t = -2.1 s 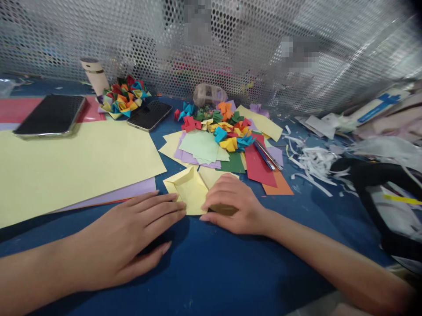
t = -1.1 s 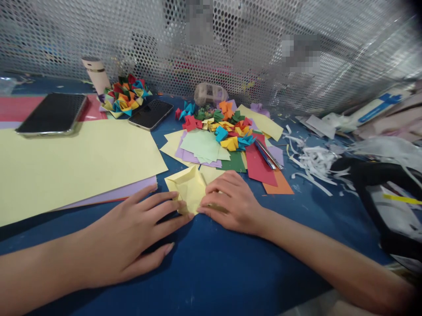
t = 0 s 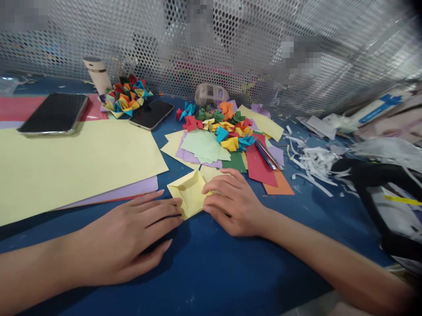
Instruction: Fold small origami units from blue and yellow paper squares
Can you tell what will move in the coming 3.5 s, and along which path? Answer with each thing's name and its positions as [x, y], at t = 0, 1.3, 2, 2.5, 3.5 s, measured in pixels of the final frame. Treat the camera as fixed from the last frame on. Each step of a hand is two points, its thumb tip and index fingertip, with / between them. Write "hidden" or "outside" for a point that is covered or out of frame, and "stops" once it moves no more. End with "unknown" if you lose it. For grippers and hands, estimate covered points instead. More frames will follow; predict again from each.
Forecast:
left hand: [168, 238]/[188, 224] [170, 242]/[194, 218] [171, 240]/[186, 220] stops
right hand: [206, 206]/[207, 206] [215, 193]/[209, 193] [202, 203]/[205, 188] [200, 206]/[198, 189] [201, 204]/[198, 192]

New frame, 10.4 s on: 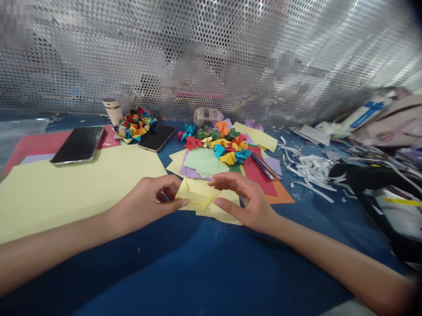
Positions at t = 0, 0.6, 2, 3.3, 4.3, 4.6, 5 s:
partly folded yellow origami paper: [196, 194] [201, 183] [200, 193] [198, 209] [197, 206] stops
left hand: [189, 200]/[177, 202] [195, 189]/[190, 187] [194, 197]/[196, 185] [181, 202]/[196, 196] [189, 242]/[196, 227] [191, 238]/[195, 228] [191, 238]/[196, 228]
right hand: [214, 202]/[211, 179] [216, 181]/[211, 179] [213, 189]/[208, 184] [209, 231]/[211, 230] [207, 223]/[206, 220] [200, 213]/[206, 213] [198, 209]/[208, 210]

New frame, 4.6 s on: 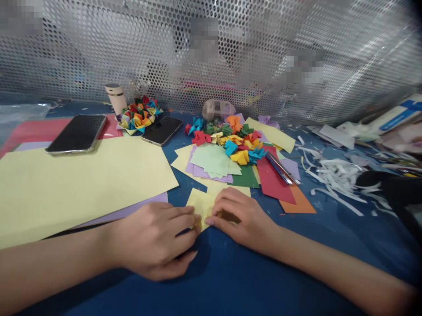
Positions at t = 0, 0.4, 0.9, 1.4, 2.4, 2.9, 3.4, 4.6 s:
left hand: [196, 250]/[201, 237] [197, 250]/[202, 238] [195, 250]/[203, 237] [195, 250]/[206, 234] [198, 255]/[209, 225] [191, 243]/[205, 229] [187, 241]/[206, 229] [189, 253]/[206, 236]
right hand: [207, 220]/[214, 219] [205, 215]/[216, 216] [206, 213]/[211, 199] [207, 206]/[208, 194] [223, 207]/[212, 210] [236, 225]/[214, 229] [233, 225]/[214, 233] [223, 224]/[217, 224]

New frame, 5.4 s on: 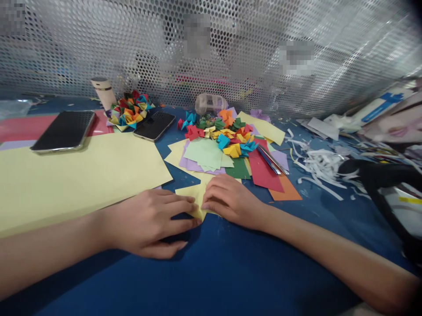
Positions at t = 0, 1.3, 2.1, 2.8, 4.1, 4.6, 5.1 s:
partly folded yellow origami paper: [195, 201] [196, 200] [199, 202] [201, 208] stops
right hand: [201, 206]/[205, 205] [195, 204]/[210, 199] [217, 187]/[205, 186] [217, 221]/[214, 225] [208, 220]/[208, 220] [208, 220]/[208, 220] [203, 213]/[205, 216]

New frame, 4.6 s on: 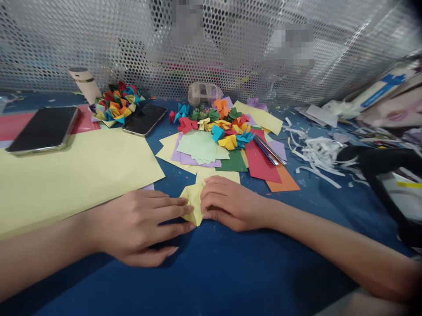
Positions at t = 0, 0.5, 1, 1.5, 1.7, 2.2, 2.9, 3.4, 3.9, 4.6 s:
left hand: [174, 245]/[194, 228] [175, 246]/[194, 229] [174, 245]/[195, 228] [174, 244]/[195, 228] [174, 245]/[194, 228] [176, 247]/[200, 226] [176, 246]/[202, 228] [175, 223]/[183, 220] [172, 214]/[185, 216] [162, 233]/[189, 225]
right hand: [203, 216]/[203, 216] [197, 209]/[201, 212] [192, 210]/[200, 208] [190, 208]/[197, 207] [191, 209]/[199, 208] [187, 211]/[199, 201] [198, 195]/[196, 186] [209, 192]/[200, 198] [209, 219]/[201, 219] [212, 223]/[193, 222]

